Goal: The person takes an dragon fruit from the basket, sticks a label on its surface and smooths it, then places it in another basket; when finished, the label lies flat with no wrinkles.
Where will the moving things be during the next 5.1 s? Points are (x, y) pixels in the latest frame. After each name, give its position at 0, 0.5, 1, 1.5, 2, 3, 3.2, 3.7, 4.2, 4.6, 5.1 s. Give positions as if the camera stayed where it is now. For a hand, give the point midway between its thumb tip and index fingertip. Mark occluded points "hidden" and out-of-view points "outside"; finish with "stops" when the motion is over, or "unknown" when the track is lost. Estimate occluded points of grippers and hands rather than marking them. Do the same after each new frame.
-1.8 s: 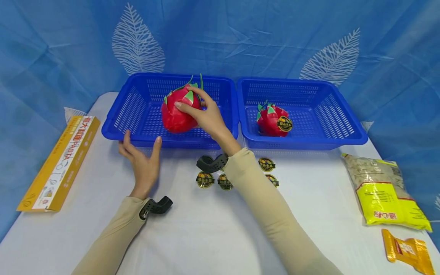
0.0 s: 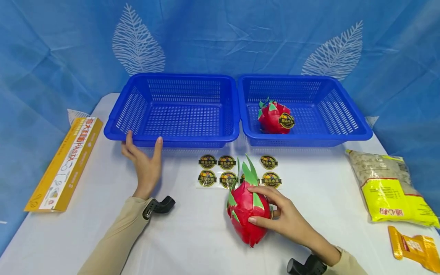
round black and gold label: (269, 162) (269, 162) (269, 162) (269, 162) (269, 162) (269, 162) (268, 162) (268, 162) (266, 163) (265, 166) (262, 169)
left hand: (145, 134) (144, 135) (159, 144) (223, 180) (224, 188) unknown
right hand: (251, 204) (249, 203) (257, 194) (271, 182) (280, 176) (280, 158) (278, 156) (274, 158) (269, 161) (266, 165) (262, 168)

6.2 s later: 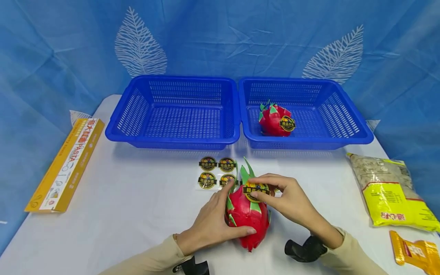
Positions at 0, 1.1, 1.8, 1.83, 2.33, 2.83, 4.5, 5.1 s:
red dragon fruit with green leaves: (248, 216) (238, 202) (225, 179) (225, 179) (224, 180) (224, 179) (223, 185) (223, 185)
round black and gold label: (256, 191) (267, 187) (256, 198) (256, 198) (255, 203) (253, 200) (253, 199) (249, 198)
left hand: (245, 204) (234, 190) (218, 175) (218, 174) (217, 176) (216, 176) (220, 183) (219, 182)
right hand: (253, 189) (262, 181) (251, 195) (251, 196) (247, 199) (246, 194) (244, 189) (246, 183)

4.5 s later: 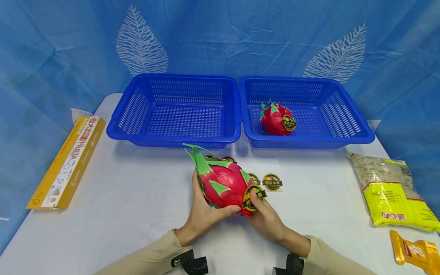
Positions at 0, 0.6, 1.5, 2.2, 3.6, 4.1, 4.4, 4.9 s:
red dragon fruit with green leaves: (224, 184) (224, 183) hidden (223, 180) (231, 187) (234, 189) stops
round black and gold label: (254, 198) (250, 197) (246, 196) (243, 191) (249, 207) (247, 214) stops
right hand: (244, 187) (247, 181) (247, 178) (242, 184) (248, 180) (248, 181) (243, 188) (245, 189)

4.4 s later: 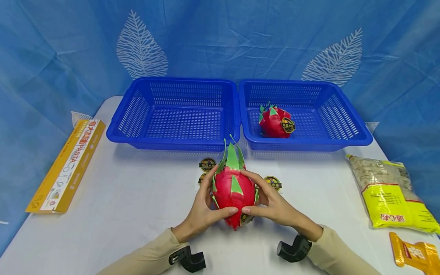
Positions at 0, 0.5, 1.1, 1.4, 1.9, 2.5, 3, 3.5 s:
red dragon fruit with green leaves: (234, 192) (236, 193) (248, 188) (263, 176) (307, 130) (328, 101) (318, 119) (314, 126)
round black and gold label: (246, 218) (247, 218) (261, 211) (274, 200) (312, 153) (334, 118) (326, 127) (323, 132)
left hand: (228, 186) (227, 183) (223, 174) (229, 172) (256, 151) (263, 134) (261, 132) unknown
right hand: (242, 191) (245, 191) (259, 183) (277, 172) (326, 126) (345, 91) (324, 105) (318, 115)

